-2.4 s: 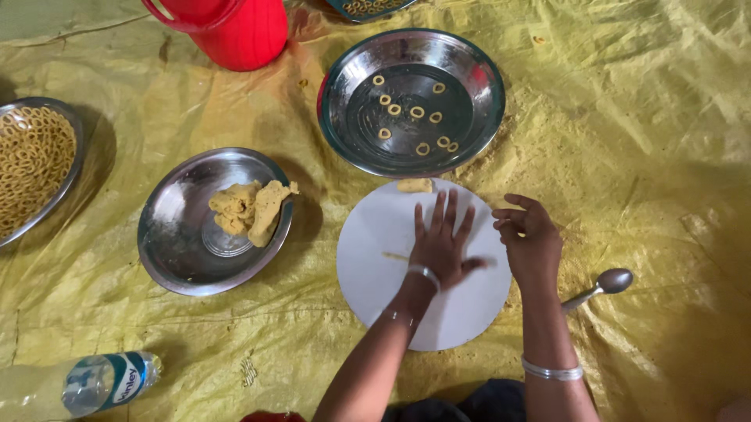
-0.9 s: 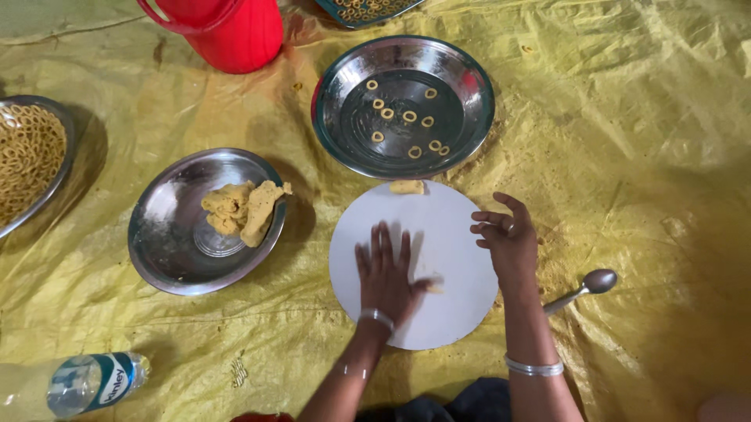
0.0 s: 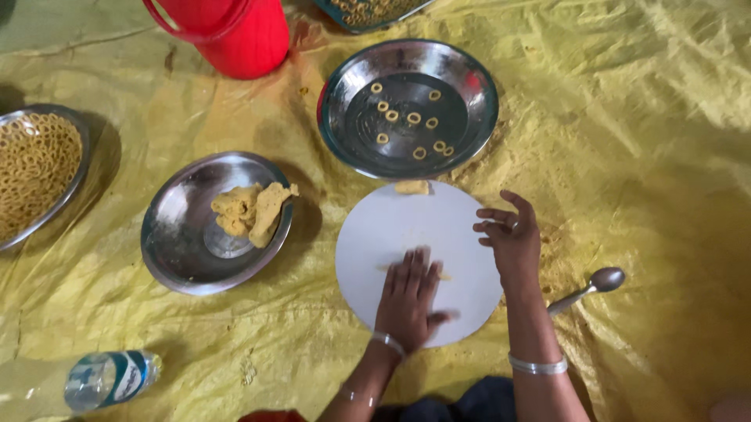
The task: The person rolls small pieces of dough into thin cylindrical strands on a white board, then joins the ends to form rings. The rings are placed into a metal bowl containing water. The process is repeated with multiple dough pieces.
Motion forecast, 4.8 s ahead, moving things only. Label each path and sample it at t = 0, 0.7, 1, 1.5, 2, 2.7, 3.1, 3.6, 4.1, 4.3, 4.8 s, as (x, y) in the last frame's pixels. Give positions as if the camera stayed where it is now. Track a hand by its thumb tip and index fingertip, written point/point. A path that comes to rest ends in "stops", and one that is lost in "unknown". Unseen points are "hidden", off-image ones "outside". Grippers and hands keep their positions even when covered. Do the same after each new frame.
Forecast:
thin dough strand / ring: (412, 272) (413, 252) (407, 250) (415, 233) (421, 233) (412, 234) (414, 225) (419, 241) (414, 261) (408, 267) (387, 256)
left hand: (454, 317)/(435, 261) (343, 285)/(356, 301) (400, 307)/(402, 327) (406, 244)/(414, 241) (401, 239)/(378, 229) (401, 227)/(396, 211) (410, 225)/(403, 202) (407, 236)/(410, 206) (412, 252)/(407, 216) (406, 262)/(407, 231) (389, 254)/(393, 233)
right hand: (487, 226)/(502, 196) (402, 270)/(399, 247) (402, 258)/(404, 251) (426, 242)/(424, 230) (439, 236)/(443, 233) (437, 235)/(435, 224) (428, 240)/(428, 230) (419, 243)/(430, 232) (422, 251)/(412, 241) (417, 261)/(413, 260) (435, 270)/(424, 267)

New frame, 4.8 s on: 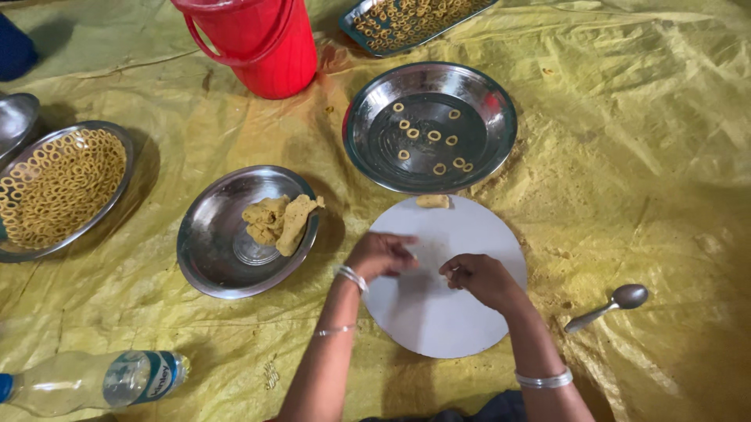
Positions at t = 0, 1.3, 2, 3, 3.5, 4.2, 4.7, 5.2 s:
larger piece of yellow dough: (433, 202) (433, 202) (433, 202) (440, 197) (427, 248) hidden hidden (439, 238)
thin dough strand / ring: (410, 263) (420, 143) stops
short dough strand / ring: (446, 275) (434, 259) (437, 262) (430, 108) stops
left hand: (412, 259)/(416, 239) (420, 256)/(426, 255) (430, 269)/(431, 267) (431, 200)/(433, 188) (413, 257)/(416, 255) (453, 282)/(425, 229) (446, 214)/(413, 173) (450, 287)/(417, 242)
right hand: (456, 276)/(446, 273) (445, 257)/(445, 248) (442, 262)/(439, 240) (482, 244)/(477, 224) (481, 238)/(478, 223) (494, 230)/(497, 220) (500, 230)/(504, 219) (501, 229)/(504, 217)

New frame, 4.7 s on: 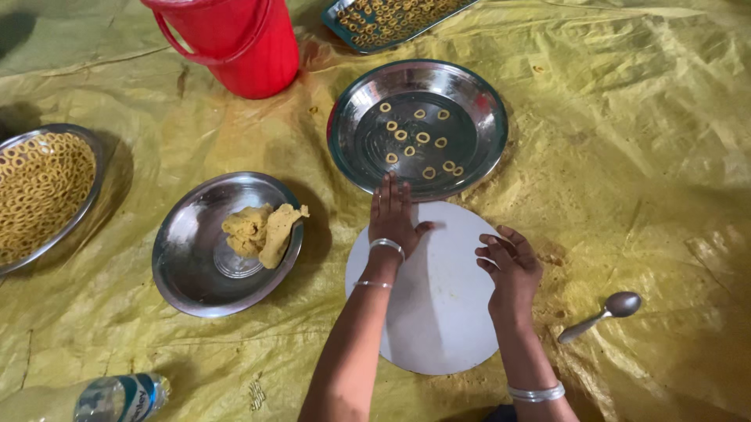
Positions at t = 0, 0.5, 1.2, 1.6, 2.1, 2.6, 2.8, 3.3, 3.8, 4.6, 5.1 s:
round white rolling board: (428, 287) (428, 287) (428, 287) (443, 304) (442, 303) (431, 284) (424, 284) (424, 297) (423, 286) stops
larger piece of yellow dough: hidden (432, 273) (445, 297) (416, 282) (416, 282) (416, 282) (416, 282) (399, 320) (402, 255) (395, 265) (383, 268)
left hand: (438, 224)/(403, 181) (444, 303)/(409, 256) (448, 286)/(432, 237) (386, 256)/(368, 240) (379, 245)/(368, 227) (382, 220)/(378, 202) (393, 220)/(381, 200) (440, 352)/(408, 292) (448, 246)/(435, 200) (451, 271)/(441, 220) (444, 265)/(431, 221)
right hand: (495, 243)/(499, 232) (496, 242)/(499, 229) (486, 246)/(491, 230) (486, 278)/(518, 257) (502, 263)/(523, 258) (496, 266)/(514, 254) (486, 268)/(510, 247) (457, 272)/(494, 237) (444, 291)/(493, 239) (449, 290)/(483, 238) (449, 274)/(484, 238)

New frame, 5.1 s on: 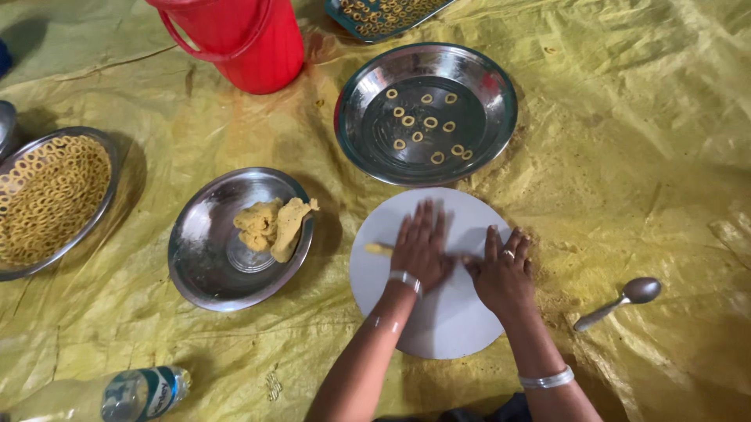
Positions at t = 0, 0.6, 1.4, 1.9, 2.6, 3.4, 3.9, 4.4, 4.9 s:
round white rolling board: (434, 273) (432, 269) (437, 287) (432, 253) (436, 254) (435, 258) (435, 244) (436, 228) (433, 257)
larger piece of yellow dough: (393, 252) (402, 291) (418, 317) (416, 244) (420, 230) (420, 245) (423, 259) (419, 264) (419, 264)
wide steel bowl with a few dough rings: (425, 115) (425, 115) (425, 115) (425, 115) (425, 115) (425, 115) (424, 105) (427, 93) (427, 93)
left hand: (456, 252)/(441, 208) (436, 308)/(424, 252) (452, 334)/(419, 285) (436, 238)/(418, 201) (450, 202)/(424, 162) (506, 231)/(485, 184) (507, 255)/(479, 205) (363, 231)/(351, 216) (353, 253)/(352, 246)
right hand: (461, 261)/(496, 224) (474, 249)/(513, 219) (469, 253)/(515, 220) (466, 260)/(512, 218) (470, 259)/(516, 222) (507, 230)/(556, 212) (502, 235)/(552, 214) (499, 251)/(524, 224) (494, 299)/(515, 262)

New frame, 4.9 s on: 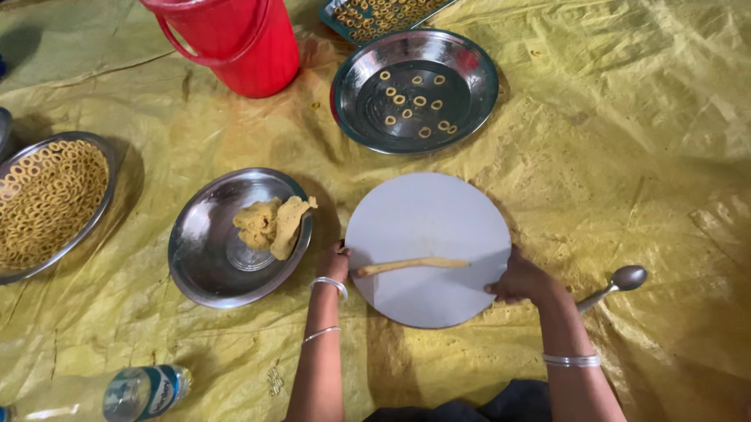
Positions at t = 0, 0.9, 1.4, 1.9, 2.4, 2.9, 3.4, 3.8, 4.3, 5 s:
larger piece of yellow dough: (413, 263) (413, 233) (413, 250) (420, 247) (414, 249) (423, 247) (417, 262) (408, 231) (410, 252) (412, 268)
left hand: (351, 248)/(349, 242) (481, 217)/(453, 181) (473, 249)/(449, 216) (468, 279)/(467, 266) (455, 259)/(449, 257) (502, 241)/(476, 196) (493, 285)/(457, 237) (476, 214)/(444, 178) (458, 236)/(436, 199) (461, 277)/(440, 232)
right hand: (489, 286)/(508, 252) (496, 252)/(531, 222) (495, 250)/(524, 225) (498, 250)/(515, 232) (496, 248)/(522, 225) (499, 246)/(530, 222) (495, 235)/(533, 215) (495, 238)/(533, 218) (492, 238)/(531, 220) (489, 239)/(525, 222)

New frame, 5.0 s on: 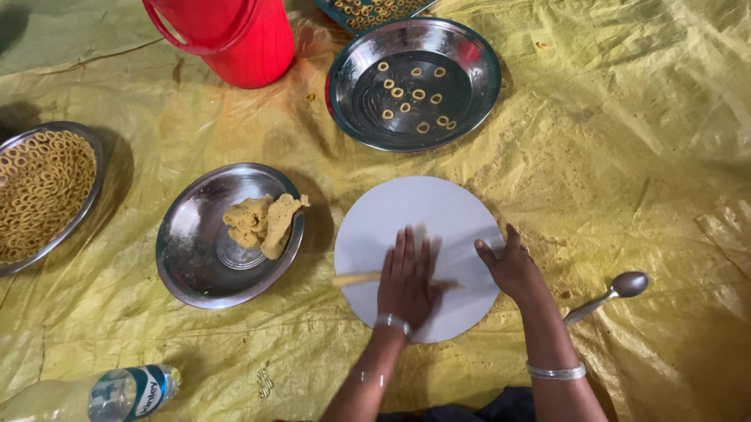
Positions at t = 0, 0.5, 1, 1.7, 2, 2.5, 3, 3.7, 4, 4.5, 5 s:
round white rolling board: (419, 259) (417, 259) (421, 265) (421, 265) (426, 265) (424, 266) (412, 268) (485, 284) stops
larger piece of yellow dough: (393, 277) (399, 253) (390, 285) (392, 296) (402, 287) (413, 282) (391, 249) (466, 272) stops
left hand: (446, 284)/(425, 238) (409, 218)/(387, 183) (381, 270)/(383, 237) (391, 310)/(368, 266) (397, 292)/(389, 247) (408, 263)/(386, 215) (473, 232)/(447, 186) (398, 314)/(379, 283) outside outside outside
right hand: (476, 245)/(514, 227) (479, 244)/(516, 227) (472, 247)/(509, 227) (469, 248)/(503, 226) (472, 248)/(503, 228) (478, 245)/(509, 228) (487, 247)/(521, 229) (465, 245)/(469, 228) (377, 410)/(374, 370) outside outside

